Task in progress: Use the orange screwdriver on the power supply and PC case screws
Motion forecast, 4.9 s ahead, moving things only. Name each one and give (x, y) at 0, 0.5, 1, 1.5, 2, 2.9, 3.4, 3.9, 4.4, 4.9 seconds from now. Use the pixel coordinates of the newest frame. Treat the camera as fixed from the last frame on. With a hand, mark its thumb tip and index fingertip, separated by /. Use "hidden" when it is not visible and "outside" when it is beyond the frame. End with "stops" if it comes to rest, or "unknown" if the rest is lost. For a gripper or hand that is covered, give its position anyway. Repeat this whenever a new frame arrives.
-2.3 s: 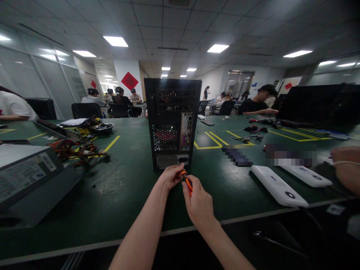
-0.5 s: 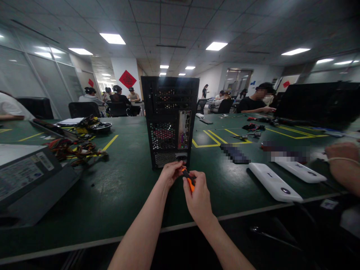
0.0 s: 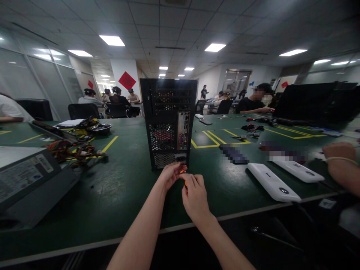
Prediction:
right hand: (187, 185)/(179, 176) (184, 184)/(178, 175) (182, 186)/(176, 179) (182, 187)/(174, 181) (182, 188)/(174, 183) (186, 185)/(180, 179) (184, 185)/(183, 182) (184, 185)/(181, 183) stops

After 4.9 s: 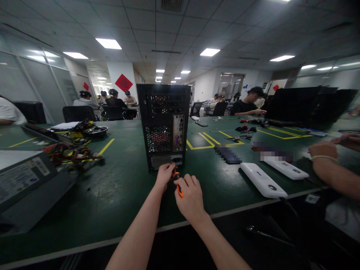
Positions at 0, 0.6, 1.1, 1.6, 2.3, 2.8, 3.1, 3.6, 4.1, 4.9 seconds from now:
right hand: (180, 187)/(177, 185) (179, 187)/(175, 186) (178, 186)/(175, 184) (174, 185)/(175, 179) (180, 186)/(176, 182) (178, 185)/(176, 182) (178, 184)/(177, 179) (180, 186)/(176, 182) (181, 187)/(175, 183) (182, 183)/(181, 177)

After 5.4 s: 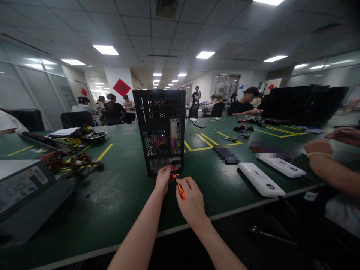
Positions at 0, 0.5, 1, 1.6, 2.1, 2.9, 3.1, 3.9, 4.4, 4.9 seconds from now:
right hand: (180, 188)/(176, 181) (179, 189)/(176, 184) (180, 189)/(176, 184) (182, 190)/(176, 187) (179, 189)/(176, 183) (181, 188)/(178, 184) (181, 189)/(178, 184) (181, 187)/(179, 183) (181, 188)/(178, 185) (181, 191)/(175, 189)

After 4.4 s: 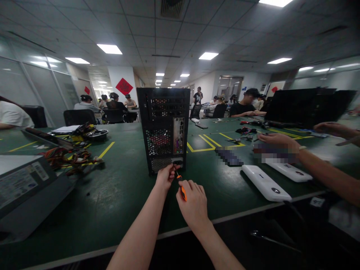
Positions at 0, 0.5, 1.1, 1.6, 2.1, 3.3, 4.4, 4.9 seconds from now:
right hand: (183, 189)/(180, 186) (183, 192)/(177, 190) (187, 189)/(182, 187) (186, 181)/(185, 180) (185, 188)/(179, 181) (188, 182)/(185, 181) (189, 182)/(186, 178) (181, 187)/(174, 185)

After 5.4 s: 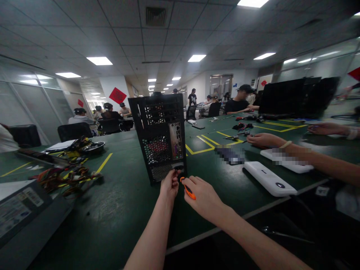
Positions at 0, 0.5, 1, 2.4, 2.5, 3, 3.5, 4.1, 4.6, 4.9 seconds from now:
orange and black screwdriver: (185, 184) (183, 187) (184, 187) (179, 187) (181, 185) (186, 184) (185, 188) (183, 183) (187, 178) (182, 172)
right hand: (188, 192)/(183, 187) (186, 195)/(183, 191) (187, 198)/(183, 192) (177, 195)/(176, 192) (177, 188)/(177, 183) (195, 195)/(189, 197) (190, 204)/(185, 199) (188, 194)/(182, 191) (189, 181)/(188, 177) (186, 177)/(184, 180)

